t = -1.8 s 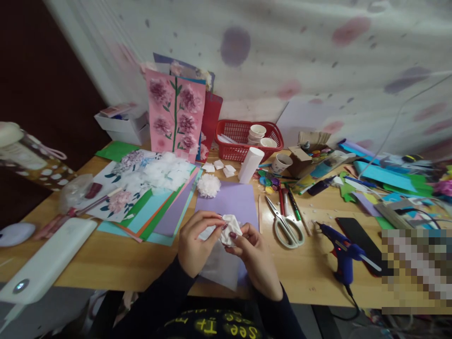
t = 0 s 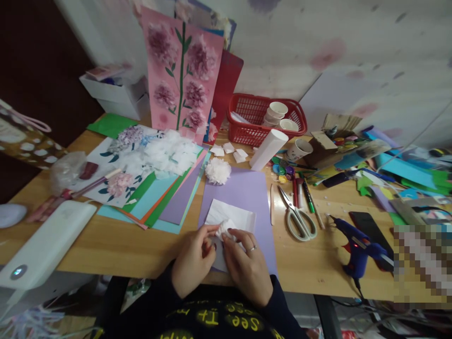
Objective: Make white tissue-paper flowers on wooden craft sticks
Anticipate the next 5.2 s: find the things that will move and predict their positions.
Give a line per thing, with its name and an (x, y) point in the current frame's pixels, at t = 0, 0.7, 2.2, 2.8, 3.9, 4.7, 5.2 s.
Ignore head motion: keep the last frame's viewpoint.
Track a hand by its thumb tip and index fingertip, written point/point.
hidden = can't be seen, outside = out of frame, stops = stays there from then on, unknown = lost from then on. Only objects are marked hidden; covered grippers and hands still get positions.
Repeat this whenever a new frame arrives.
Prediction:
white tissue sheet: (229, 230) (225, 242) (237, 248) (231, 254) (224, 251) (236, 245) (235, 244)
left hand: (213, 245)/(219, 229) (212, 212)/(212, 213) (229, 244)/(231, 234) (228, 242)/(229, 243) (230, 221)/(231, 221) (233, 234)/(229, 230) (231, 236)/(232, 227)
right hand: (231, 249)/(221, 237) (233, 255)/(223, 243) (250, 221)/(252, 211) (239, 243)/(230, 239) (235, 254)/(225, 241) (254, 222)/(251, 206) (240, 213)/(229, 211)

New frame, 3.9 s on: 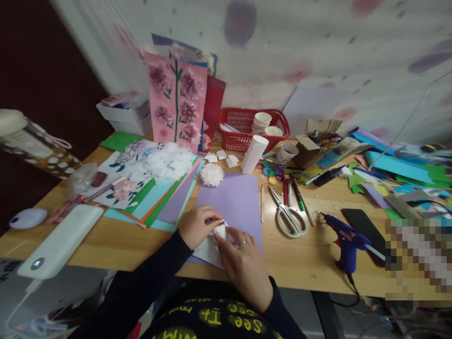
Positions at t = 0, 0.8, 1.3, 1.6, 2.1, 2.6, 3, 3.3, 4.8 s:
white tissue sheet: (214, 245) (225, 239) (225, 239) (225, 239) (221, 239) (220, 241) (224, 237) stops
left hand: (220, 218)/(222, 218) (222, 229)/(219, 225) (220, 231)/(221, 223) (220, 231)/(222, 222) (219, 229)/(212, 216) (220, 229)/(217, 219) (221, 230)/(221, 223) (222, 230)/(222, 224) (221, 230)/(225, 223)
right hand: (226, 248)/(216, 236) (242, 218)/(239, 203) (230, 211)/(220, 210) (233, 211)/(226, 205) (221, 212)/(217, 212) (227, 221)/(218, 218) (237, 209)/(233, 202) (230, 209)/(234, 213) (239, 227)/(235, 225)

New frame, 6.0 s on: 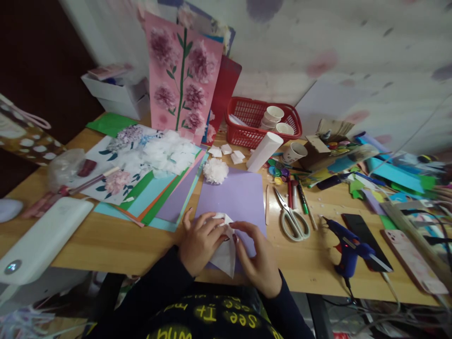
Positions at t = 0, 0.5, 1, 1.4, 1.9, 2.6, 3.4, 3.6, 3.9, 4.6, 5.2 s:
white tissue sheet: (225, 245) (216, 245) (220, 246) (220, 247) (221, 248) (215, 244) (221, 249) (222, 245) (223, 245) (225, 240) (220, 237)
left hand: (225, 233)/(228, 230) (206, 216)/(203, 217) (214, 222)/(217, 227) (218, 228)/(225, 222) (212, 232)/(224, 219) (194, 238)/(200, 238) (222, 227)/(227, 221) (224, 225)/(230, 221) (225, 226)/(230, 220) (224, 227)/(224, 219) (221, 227)/(224, 217)
right hand: (238, 239)/(235, 227) (232, 247)/(222, 234) (231, 247)/(220, 234) (230, 246)/(219, 233) (227, 245)/(222, 227) (221, 249)/(222, 229) (229, 247)/(221, 230) (229, 248)/(221, 229) (232, 248)/(221, 233) (238, 256)/(228, 257) (222, 235)/(225, 237)

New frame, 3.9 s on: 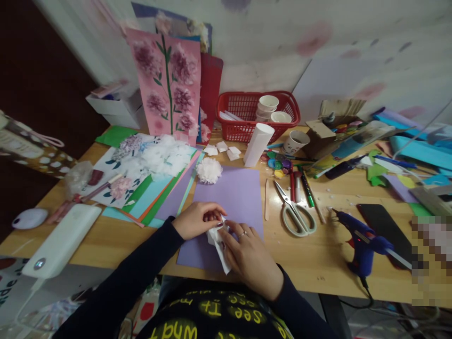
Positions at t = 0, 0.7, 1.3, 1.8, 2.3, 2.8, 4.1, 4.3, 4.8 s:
white tissue sheet: (218, 242) (219, 237) (215, 234) (215, 235) (216, 233) (215, 236) (227, 215) (224, 213) (227, 209)
left hand: (220, 223)/(225, 217) (219, 224)/(220, 216) (216, 225)/(220, 215) (217, 224)/(219, 215) (213, 219)/(215, 217) (206, 236)/(207, 238) (217, 223)/(227, 222) (211, 215)/(209, 205) (217, 200)/(218, 197)
right hand: (227, 245)/(217, 230) (230, 253)/(221, 254) (214, 232)/(219, 235) (217, 229)/(220, 237) (220, 227)/(223, 220) (223, 229)/(224, 231) (229, 216)/(233, 213) (232, 214)/(238, 215) (232, 210)/(239, 201)

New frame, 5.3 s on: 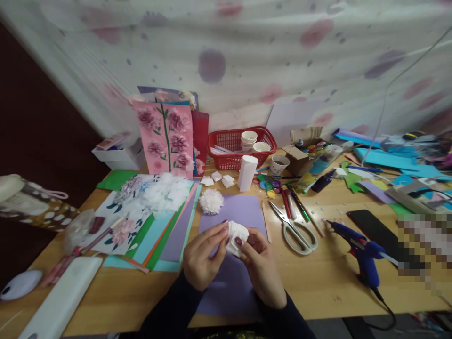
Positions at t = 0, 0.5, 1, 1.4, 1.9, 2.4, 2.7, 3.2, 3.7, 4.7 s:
white tissue sheet: (237, 238) (239, 243) (229, 253) (226, 238) (225, 242) (224, 244) (221, 242) (218, 239) (224, 239) (229, 242)
left hand: (222, 240)/(230, 232) (235, 240)/(234, 233) (237, 236)/(242, 229) (226, 224)/(227, 227) (225, 229)/(227, 230) (226, 235)/(231, 236) (228, 234)/(229, 236) (225, 227)/(218, 224) (229, 227)/(224, 228) (231, 236)/(231, 233)
right hand: (238, 239)/(239, 232) (241, 244)/(238, 236) (233, 251)/(235, 240) (238, 247)/(240, 238) (240, 243)/(238, 235) (241, 243)/(235, 240) (238, 242)/(234, 244) (240, 250)/(242, 254) (238, 247)/(237, 254) (240, 253)/(232, 255)

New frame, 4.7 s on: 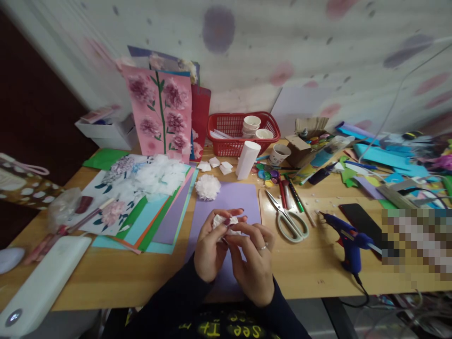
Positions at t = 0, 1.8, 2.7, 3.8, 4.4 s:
white tissue sheet: (227, 228) (223, 226) (248, 223) (245, 229) (243, 227)
left hand: (229, 222)/(229, 219) (227, 221)/(217, 215) (242, 227)/(249, 219) (241, 232)/(243, 234) (236, 226)/(237, 233)

